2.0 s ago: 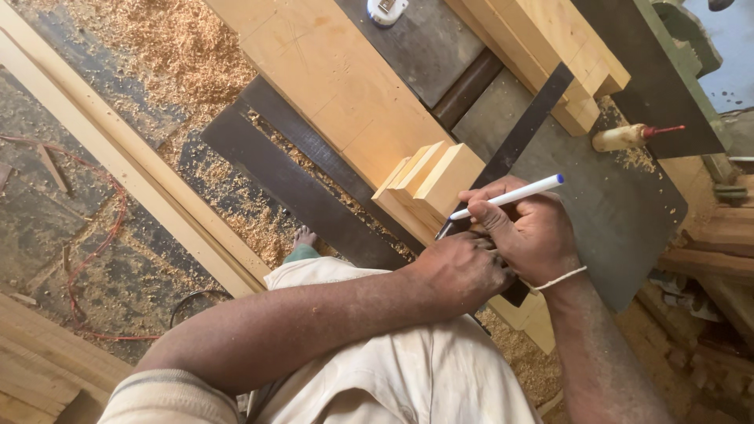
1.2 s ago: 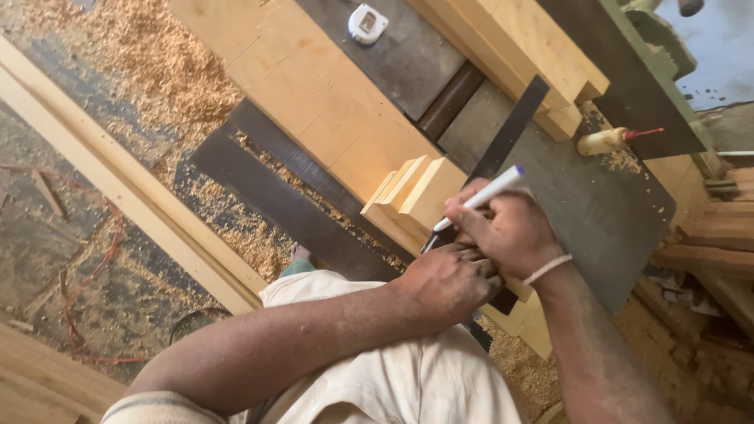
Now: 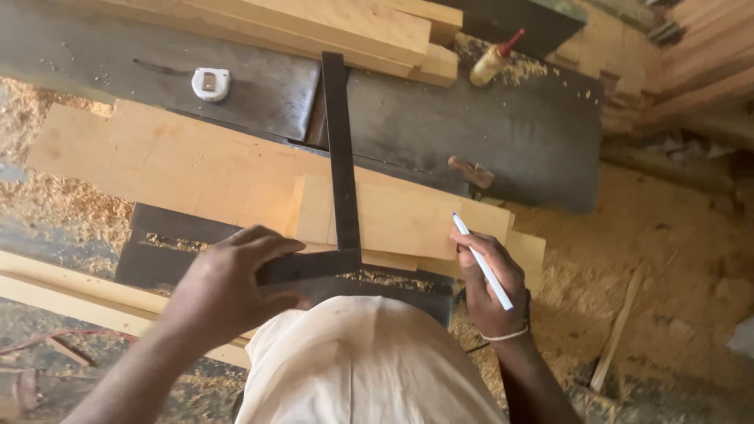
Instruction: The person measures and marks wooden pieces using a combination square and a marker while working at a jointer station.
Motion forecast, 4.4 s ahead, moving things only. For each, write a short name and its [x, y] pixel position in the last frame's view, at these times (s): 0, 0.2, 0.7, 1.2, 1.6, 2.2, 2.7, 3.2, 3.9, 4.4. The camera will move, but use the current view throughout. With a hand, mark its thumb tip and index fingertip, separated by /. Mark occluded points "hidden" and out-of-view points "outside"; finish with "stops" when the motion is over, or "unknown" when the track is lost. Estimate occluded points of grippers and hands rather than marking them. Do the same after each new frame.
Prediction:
black metal try square: [345, 206] [391, 203] [435, 201] [431, 201] [428, 201] [430, 201] [430, 199] [428, 203] [304, 184] [176, 243]
white pen with blue end: [483, 263] [480, 264] [476, 263] [477, 260] [492, 227] [480, 214] [460, 282] [469, 204] [458, 220] [558, 173]
short pale wooden block: [377, 218] [377, 218] [377, 218] [377, 218] [377, 218] [377, 218] [377, 218] [377, 218] [380, 208] [511, 151]
left hand: [306, 309]/[294, 251] [344, 282]/[340, 242] [380, 274]/[381, 239] [379, 271]/[378, 238] [377, 272]/[376, 238] [374, 272]/[377, 239] [373, 269]/[377, 238] [375, 273]/[376, 240] [307, 277]/[277, 246] [186, 351]/[206, 312]
right hand: [462, 253]/[458, 238] [464, 251]/[467, 236] [461, 242]/[465, 234] [464, 241]/[464, 230] [474, 217]/[470, 202] [463, 204]/[459, 186] [447, 276]/[443, 267] [456, 201]/[453, 184] [430, 260]/[441, 214] [516, 184]/[541, 158]

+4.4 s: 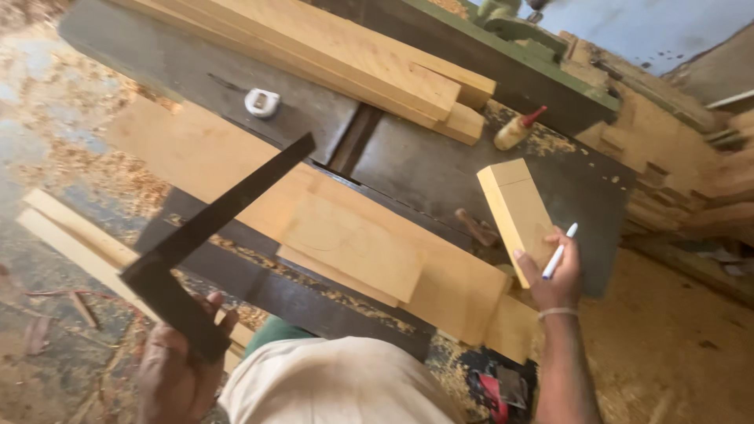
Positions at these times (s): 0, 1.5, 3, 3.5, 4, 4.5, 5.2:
black metal try square: [186, 236] [351, 226] [359, 217] [351, 233] [356, 208] [345, 230] [397, 254]
white pen with blue end: [560, 251] [425, 299] [381, 222] [350, 192] [326, 267] [448, 304] [438, 314]
short pale wooden block: [518, 220] [536, 227] stops
left hand: [164, 335]/[193, 305] [385, 295]/[396, 283] [387, 287]/[394, 284] [384, 291]/[390, 285] [380, 289]/[388, 277] [286, 287]/[280, 252] [335, 301]/[345, 269]
right hand: [517, 253]/[546, 233] [396, 316]/[410, 287] [358, 234]/[358, 230] [337, 214]/[343, 217] [306, 274]/[318, 272] [415, 323]/[437, 285] [432, 309]/[424, 291]

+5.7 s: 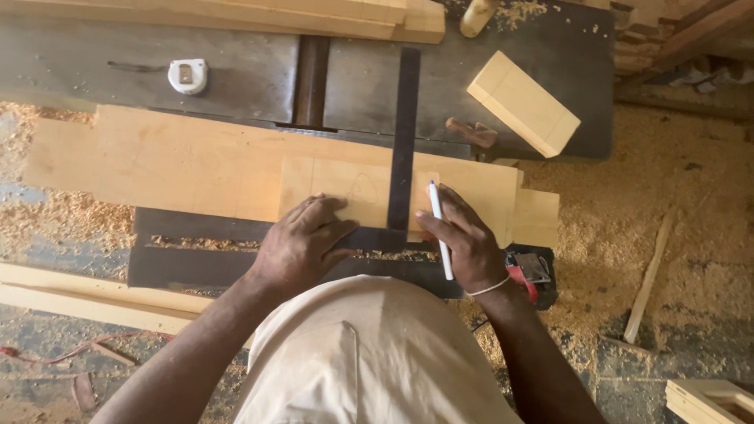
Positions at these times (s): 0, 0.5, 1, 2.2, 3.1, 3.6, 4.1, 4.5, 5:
black metal try square: [401, 186] [400, 184] [400, 182] [398, 186] [466, 208] [645, 189] [618, 182] [566, 166] [447, 148]
white pen with blue end: [441, 231] [438, 228] [456, 217] [452, 279] [572, 258] [634, 281] [614, 269] [584, 252] [491, 211]
short pale wooden block: [359, 197] [359, 197] [359, 197] [359, 197] [359, 197] [346, 193] [283, 187] [324, 195] [342, 186]
left hand: [351, 257]/[352, 225] [351, 256]/[351, 222] [352, 256]/[351, 222] [347, 261]/[347, 227] [387, 238]/[401, 261] [387, 247]/[423, 163] [260, 231]/[188, 123] [286, 225]/[226, 160] [284, 206]/[250, 176]
right hand: [431, 230]/[420, 213] [428, 231]/[418, 211] [435, 212]/[435, 187] [417, 273]/[418, 264] [510, 256]/[565, 229] [598, 257]/[602, 260] [581, 250]/[589, 248] [547, 240]/[559, 228] [460, 210]/[465, 201]

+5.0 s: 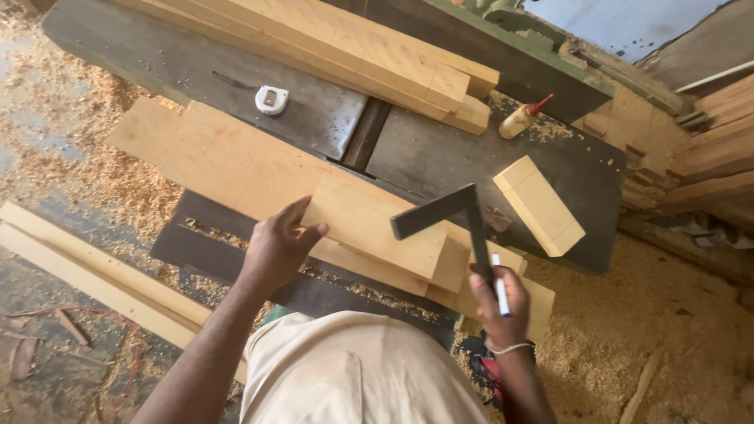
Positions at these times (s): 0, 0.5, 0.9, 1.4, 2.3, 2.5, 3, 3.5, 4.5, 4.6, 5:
black metal try square: [475, 220] [451, 224] [390, 250] [362, 226] [371, 214] [371, 213] [378, 212] [377, 191] [368, 223] [384, 176] [355, 212]
white pen with blue end: [501, 286] [488, 281] [485, 225] [437, 302] [439, 284] [440, 284] [391, 223] [366, 205] [362, 173] [339, 234] [459, 226]
left hand: [328, 227]/[305, 194] [327, 226]/[309, 200] [386, 300]/[385, 293] [388, 287]/[395, 292] [414, 304]/[415, 272] [413, 303]/[414, 272] [403, 283]/[404, 284] [400, 284]/[403, 283] [399, 285]/[410, 278] [407, 274]/[416, 270] [384, 304]/[388, 262]
right hand: [474, 277]/[479, 271] [457, 277]/[464, 269] [447, 256]/[458, 221] [412, 321]/[417, 290] [406, 297]/[424, 272] [406, 295]/[425, 270] [367, 224]/[366, 217] [342, 222]/[353, 222] [349, 179]/[356, 178] [337, 221]/[343, 227] [429, 224]/[427, 214]

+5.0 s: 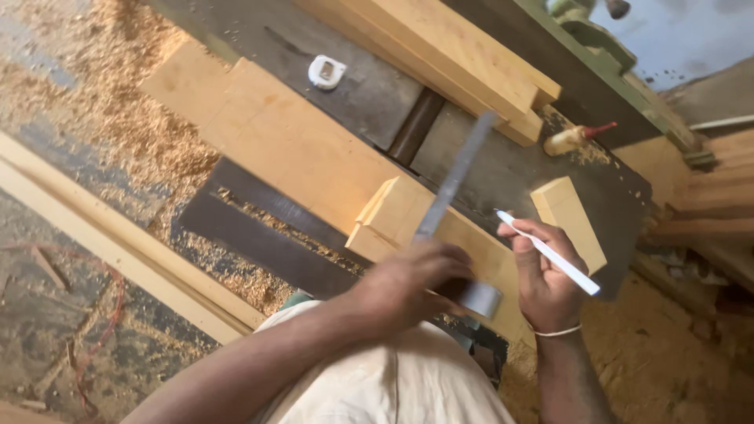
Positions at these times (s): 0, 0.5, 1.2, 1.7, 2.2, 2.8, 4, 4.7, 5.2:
black metal try square: [436, 214] [433, 214] [494, 238] [494, 237] [493, 238] [490, 239] [311, 199] [299, 169] [314, 184]
white pen with blue end: [547, 252] [525, 289] [525, 283] [534, 281] [529, 263] [541, 229] [543, 276] [628, 322] [624, 261]
short pale wooden block: [438, 236] [438, 236] [438, 236] [438, 236] [438, 236] [438, 236] [468, 233] [555, 259] [571, 209]
left hand: [453, 314]/[466, 274] [373, 267]/[380, 233] [426, 279]/[442, 251] [427, 278]/[443, 249] [424, 277]/[441, 249] [420, 280]/[438, 251] [298, 287]/[281, 254] [284, 258]/[275, 236] [301, 266]/[287, 239]
right hand: [513, 243]/[510, 231] [495, 282]/[515, 263] [496, 273]/[516, 257] [517, 268]/[527, 251] [518, 249]/[520, 243] [525, 219]/[518, 221] [517, 302]/[512, 267] [629, 305]/[590, 296] [616, 250]/[613, 257]

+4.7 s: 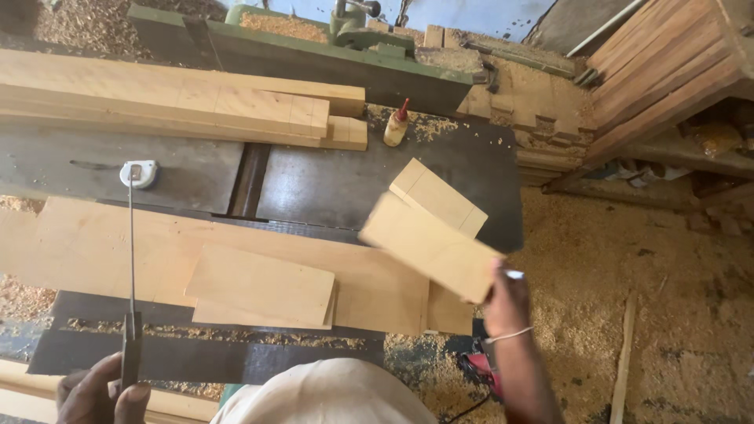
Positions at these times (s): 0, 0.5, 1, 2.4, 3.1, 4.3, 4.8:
black metal try square: [132, 289] [147, 297] [241, 280] [253, 269] [254, 263] [247, 234] [242, 235]
white pen with blue end: [511, 274] [510, 214] [332, 282] [339, 304] [338, 297] [228, 255] [225, 258]
short pale wooden block: [431, 247] [448, 191] [433, 173] stops
left hand: [144, 380]/[133, 362] [154, 382]/[143, 360] [263, 342]/[274, 332] [306, 329]/[307, 310] [300, 317]/[306, 305] [295, 315]/[300, 309] [292, 316]/[296, 311]
right hand: [498, 259]/[476, 265] [496, 209]/[503, 215] [316, 324]/[317, 277] [321, 333]/[327, 311] [322, 327]/[327, 303] [220, 276]/[226, 272] [214, 279]/[222, 276]

